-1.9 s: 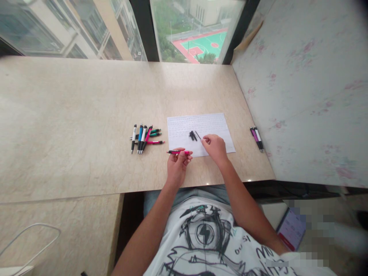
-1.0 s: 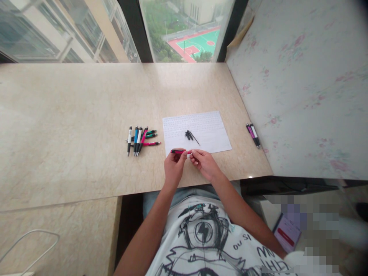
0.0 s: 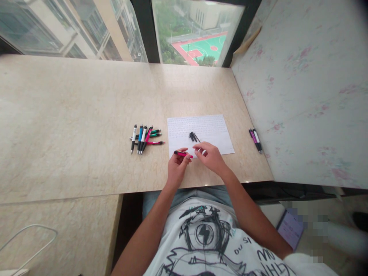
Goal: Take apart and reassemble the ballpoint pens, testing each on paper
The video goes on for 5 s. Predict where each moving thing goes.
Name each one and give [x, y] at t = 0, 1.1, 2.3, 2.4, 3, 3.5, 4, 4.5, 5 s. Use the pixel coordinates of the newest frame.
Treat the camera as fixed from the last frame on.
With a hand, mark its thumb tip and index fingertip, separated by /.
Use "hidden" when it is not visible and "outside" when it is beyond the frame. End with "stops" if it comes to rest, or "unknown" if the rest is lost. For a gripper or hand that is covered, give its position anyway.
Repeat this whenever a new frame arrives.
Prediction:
pink pen barrel: [183, 154] [205, 138] [203, 138] [203, 138] [202, 137] [192, 142] [184, 152] [181, 151] [181, 151]
left hand: [191, 155]/[187, 150] [191, 155]/[191, 153] [196, 160]/[198, 165] [193, 158]/[195, 162] [190, 156]/[191, 156] [188, 154]/[188, 150] [185, 153]/[186, 154] [183, 152]/[182, 153] [183, 152]/[183, 153]
right hand: [198, 151]/[192, 149] [207, 143]/[206, 143] [204, 153]/[203, 162] [207, 149]/[205, 153] [206, 143]/[207, 145] [200, 147]/[199, 151] [199, 150]/[197, 153] [202, 141]/[197, 138] [199, 148]/[197, 147]

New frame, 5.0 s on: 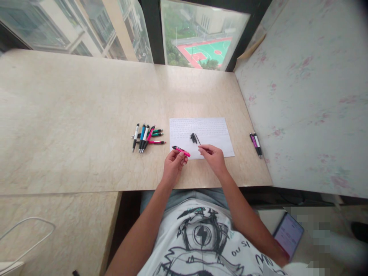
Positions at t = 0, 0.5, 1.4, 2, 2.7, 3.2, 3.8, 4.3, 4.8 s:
thin ink refill: [198, 140] [198, 140] [199, 140] [201, 142] [196, 156] [195, 154] [195, 153] [195, 153] [198, 151]
right hand: [200, 149]/[198, 148] [194, 156]/[192, 155] [203, 146]/[204, 145] [209, 150]/[208, 150] [205, 157]/[203, 159] [201, 156]/[200, 157] [201, 140]/[197, 134] [201, 141]/[199, 139] [215, 155]/[218, 155]

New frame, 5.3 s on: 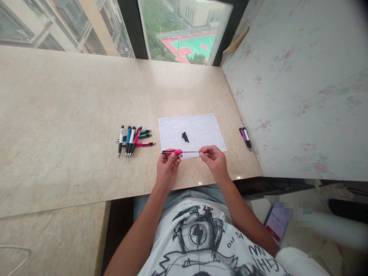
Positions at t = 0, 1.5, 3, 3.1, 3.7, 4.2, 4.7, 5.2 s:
black inner pen tube: [186, 137] [201, 144] [206, 153] [207, 153] [190, 154] stops
right hand: [200, 154]/[203, 153] [207, 148]/[207, 145] [216, 155]/[213, 154] [216, 155]/[213, 154] [197, 156]/[195, 154] [197, 154]/[198, 158] stops

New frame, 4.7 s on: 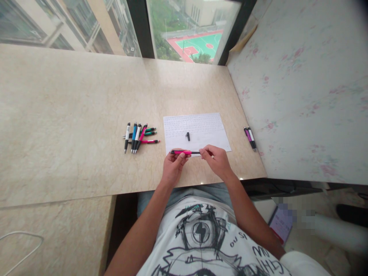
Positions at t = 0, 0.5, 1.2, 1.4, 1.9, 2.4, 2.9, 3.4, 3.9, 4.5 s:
pink pen barrel: [181, 153] [181, 152] [182, 153] [181, 152] [181, 152] [181, 154] [173, 150] [173, 150] [175, 146] [181, 149]
black inner pen tube: [196, 153] [196, 153] [196, 153] [194, 153] [194, 153] [194, 154] [190, 150] [189, 149] [191, 145] hidden
black rubber pen grip: [188, 137] [188, 137] [188, 137] [188, 137] [188, 137] [188, 137] [188, 137] [192, 137] [210, 146] [195, 148]
left hand: [185, 154]/[184, 152] [185, 154]/[183, 152] [185, 154]/[184, 152] [184, 154]/[183, 152] [184, 154]/[183, 152] [186, 156]/[184, 153] [178, 151]/[177, 149] [176, 150]/[175, 148] [178, 147]/[177, 145] [184, 150]/[182, 147]
right hand: [201, 151]/[202, 158] [200, 150]/[201, 159] [199, 149]/[201, 159] [198, 151]/[199, 155] [197, 153]/[199, 159] [197, 151]/[201, 158] [196, 138]/[195, 136] [193, 141]/[192, 134] [215, 148]/[210, 146] [200, 149]/[200, 146]

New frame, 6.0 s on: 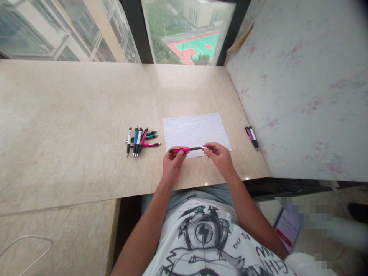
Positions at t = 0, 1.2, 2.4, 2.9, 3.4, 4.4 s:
pink pen barrel: [180, 150] [182, 151] [183, 151] [193, 152] [212, 140] [217, 135]
black rubber pen grip: [195, 149] [197, 151] [198, 152] [197, 166] [205, 150] [208, 144]
silver pen tip cone: [203, 148] [204, 150] [204, 152] [198, 171] [201, 155] [205, 149]
left hand: [183, 152]/[181, 149] [185, 152]/[183, 150] [187, 153]/[185, 151] [195, 155]/[193, 152] [189, 158]/[192, 154] [188, 159]/[193, 157]
right hand: [204, 149]/[204, 147] [205, 146]/[204, 156] [204, 147]/[205, 159] [195, 162]/[192, 154] [208, 147]/[220, 128] [210, 140]/[216, 131]

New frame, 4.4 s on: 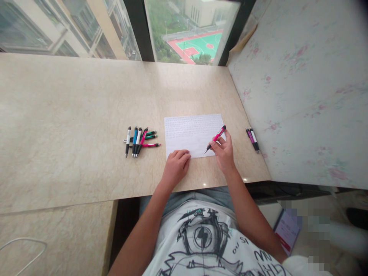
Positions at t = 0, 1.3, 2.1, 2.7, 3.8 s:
pink pen barrel: [218, 136] [210, 134] [210, 134] [225, 133] [229, 134]
black rubber pen grip: [209, 146] [201, 134] [201, 134] [211, 132] [224, 147]
silver pen tip cone: [206, 151] hidden hidden [205, 132] [222, 152]
right hand: [212, 142]/[217, 133] [198, 129]/[201, 136] [199, 129]/[202, 136] [214, 129]/[211, 131] [225, 141]/[226, 137]

